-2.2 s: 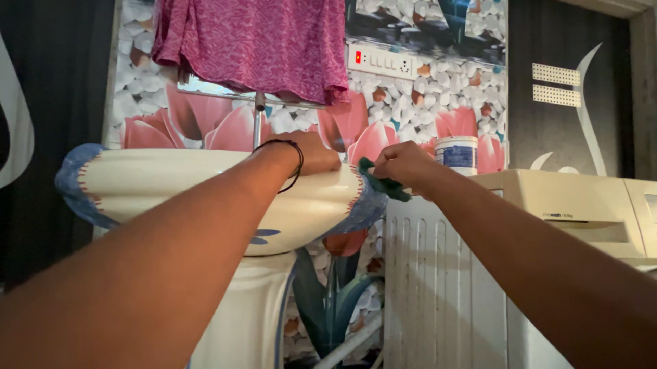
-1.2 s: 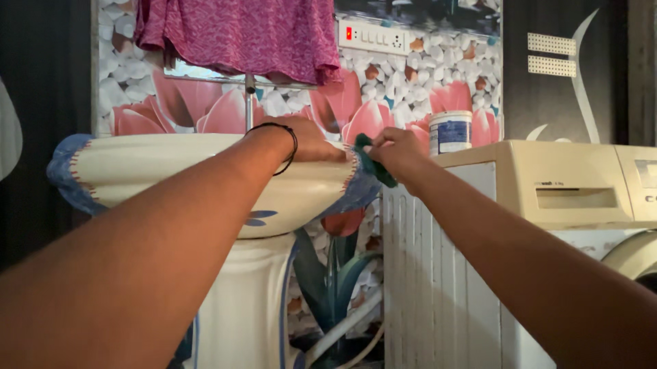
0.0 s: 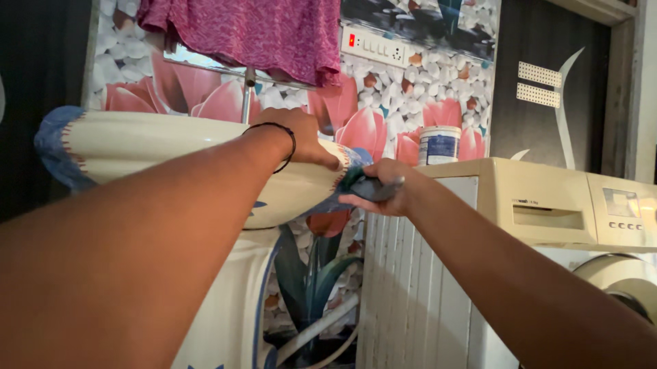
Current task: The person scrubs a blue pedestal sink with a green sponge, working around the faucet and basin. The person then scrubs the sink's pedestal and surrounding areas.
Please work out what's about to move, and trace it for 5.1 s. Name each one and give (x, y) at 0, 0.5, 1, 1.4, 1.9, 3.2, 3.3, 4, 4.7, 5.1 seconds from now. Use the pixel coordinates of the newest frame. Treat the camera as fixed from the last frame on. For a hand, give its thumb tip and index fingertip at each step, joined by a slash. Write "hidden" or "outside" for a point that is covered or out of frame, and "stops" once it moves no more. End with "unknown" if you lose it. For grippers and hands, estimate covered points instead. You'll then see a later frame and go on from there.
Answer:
green scouring pad with gray-handled brush: (366, 186) (364, 186) (383, 141) (380, 147) (380, 155) (369, 180) (367, 178) (368, 177) (373, 181) (385, 192)
left hand: (332, 173)/(311, 138) (345, 183)/(353, 155) (363, 148)/(362, 139) (360, 160)/(374, 140) (366, 171)/(375, 150) (341, 166)/(299, 142) (340, 165)/(297, 141) (342, 167)/(300, 137) (343, 165)/(300, 142) (349, 164)/(309, 123)
right hand: (366, 168)/(352, 177) (372, 166)/(353, 166) (379, 149)/(369, 143) (372, 151)/(360, 146) (385, 133)/(369, 142) (368, 173)/(362, 176) (362, 169)/(356, 175) (362, 167)/(356, 175) (370, 176)/(368, 179) (384, 178)/(377, 186)

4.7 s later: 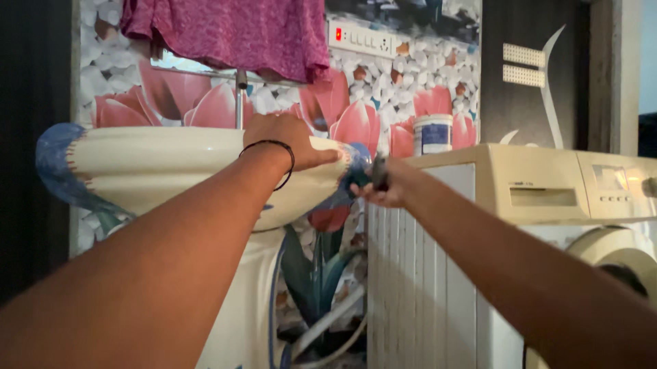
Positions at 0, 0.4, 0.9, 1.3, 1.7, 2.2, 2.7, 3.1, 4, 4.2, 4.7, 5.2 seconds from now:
green scouring pad with gray-handled brush: (370, 175) (382, 185) (386, 160) (375, 155) (376, 152) (379, 147) (379, 154) (382, 173) (330, 207) (330, 206) (324, 203) (307, 221)
left hand: (339, 161)/(297, 140) (345, 160)/(304, 121) (361, 171)/(324, 142) (368, 166)/(340, 145) (369, 164)/(331, 157) (372, 166)/(328, 147) (372, 162)/(328, 146) (369, 163)/(336, 135) (293, 185)/(266, 113) (294, 183)/(262, 126) (270, 190)/(258, 119) (204, 267)/(223, 230)
right hand: (366, 170)/(364, 174) (380, 172)/(374, 180) (378, 168)/(372, 161) (385, 171)/(368, 150) (386, 166)/(370, 147) (387, 163)/(367, 142) (379, 165)/(372, 156) (375, 165)/(364, 168) (326, 194)/(311, 192) (327, 193)/(313, 191) (321, 188)/(308, 191) (308, 203)/(293, 209)

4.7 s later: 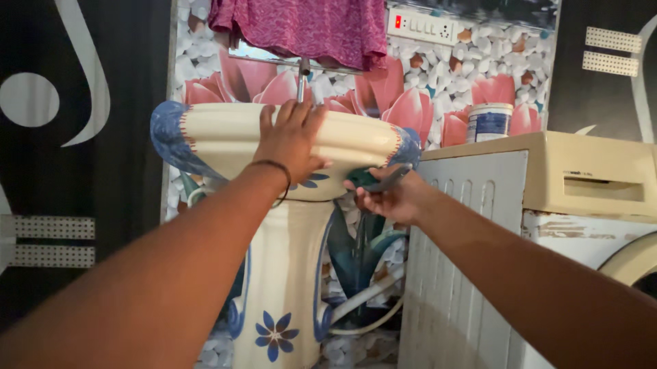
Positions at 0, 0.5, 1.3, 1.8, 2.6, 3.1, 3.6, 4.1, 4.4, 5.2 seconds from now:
green scouring pad with gray-handled brush: (374, 182) (357, 198) (359, 173) (365, 184) (320, 195) (385, 187) (333, 178) (373, 186) (349, 190) (406, 189)
left hand: (327, 167)/(322, 105) (273, 225)/(289, 197) (285, 187)/(292, 178) (343, 186)/(333, 187) (311, 188)/(322, 189) (375, 178)/(378, 181) (324, 178)/(330, 178) (360, 180)/(362, 180) (339, 185)/(343, 185) (397, 184)/(394, 182)
right hand: (372, 169)/(360, 171) (359, 182)/(345, 187) (360, 157)/(351, 156) (364, 171)/(354, 175) (319, 184)/(308, 187) (382, 174)/(374, 180) (333, 168)/(326, 172) (369, 173)/(362, 175) (352, 179)/(346, 184) (404, 179)/(396, 184)

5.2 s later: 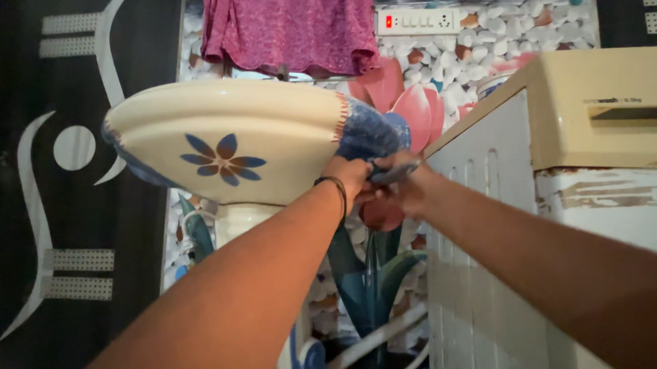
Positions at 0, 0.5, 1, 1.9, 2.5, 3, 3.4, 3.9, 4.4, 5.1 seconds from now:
green scouring pad with gray-handled brush: (382, 172) (391, 173) (348, 176) (294, 158) (236, 128) (243, 121) (225, 82) (196, 95) (210, 110) (218, 139)
left hand: (370, 166)/(369, 167) (380, 161)/(381, 170) (340, 170)/(340, 175) (281, 149)/(286, 158) (223, 138)/(232, 117) (244, 133)/(237, 119) (234, 90)/(218, 87) (209, 102)/(199, 120) (223, 122)/(219, 129) (217, 168)/(231, 135)
right hand: (376, 159)/(367, 166) (388, 155)/(378, 164) (346, 163)/(338, 172) (296, 146)/(291, 159) (252, 124)/(241, 134) (257, 148)/(261, 147) (258, 145)/(248, 93) (248, 143)/(226, 98) (240, 130)/(243, 116) (241, 149)/(256, 155)

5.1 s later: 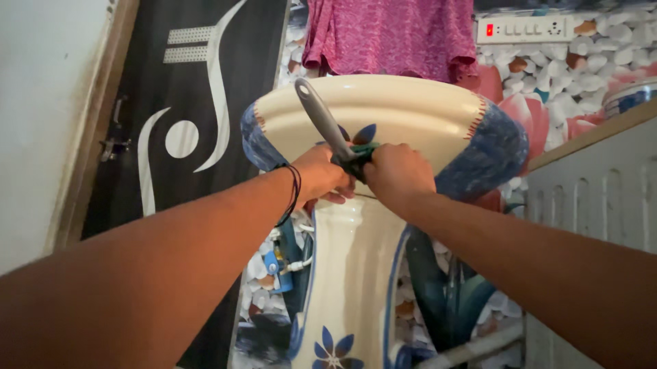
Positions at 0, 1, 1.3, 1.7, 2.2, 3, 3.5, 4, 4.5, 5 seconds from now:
green scouring pad with gray-handled brush: (349, 157) (313, 176) (270, 161) (323, 173) (280, 159) (340, 178) (362, 188) (399, 194) (385, 210) (378, 228)
left hand: (349, 183)/(358, 153) (297, 180)/(310, 176) (251, 162)/(266, 161) (306, 174)/(320, 174) (259, 155)/(271, 162) (321, 168)/(333, 176) (342, 176)/(352, 186) (388, 181)/(387, 188) (373, 201)/(368, 207) (377, 215)/(369, 231)
right hand: (370, 167)/(380, 171) (335, 188)/(334, 187) (295, 177)/(297, 177) (348, 180)/(350, 183) (300, 164)/(313, 169) (371, 184)/(367, 184) (402, 202)/(392, 192) (442, 231)/(424, 205) (419, 243)/(409, 212) (410, 243)/(403, 226)

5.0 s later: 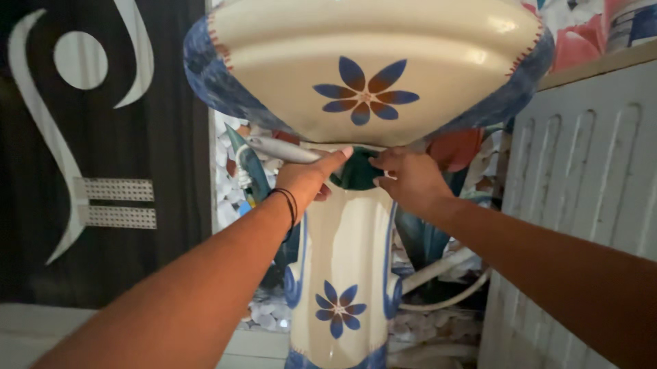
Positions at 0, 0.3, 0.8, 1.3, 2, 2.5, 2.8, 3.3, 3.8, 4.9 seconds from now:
green scouring pad with gray-handled brush: (347, 166) (349, 169) (315, 164) (311, 167) (299, 167) (341, 175) (303, 179) (364, 180) (407, 180) (392, 157)
left hand: (347, 152)/(335, 169) (357, 177)/(343, 177) (311, 163)/(308, 163) (308, 167)/(305, 164) (298, 164)/(292, 163) (341, 177)/(330, 182) (302, 177)/(288, 179) (364, 183)/(355, 179) (391, 182)/(396, 159) (330, 160)/(349, 154)
right hand: (383, 183)/(375, 163) (381, 179)/(367, 162) (365, 182)/(340, 161) (353, 188)/(335, 171) (349, 190)/(322, 171) (381, 199)/(360, 175) (348, 216)/(327, 192) (389, 192)/(380, 183) (407, 173)/(398, 172) (394, 164)/(386, 154)

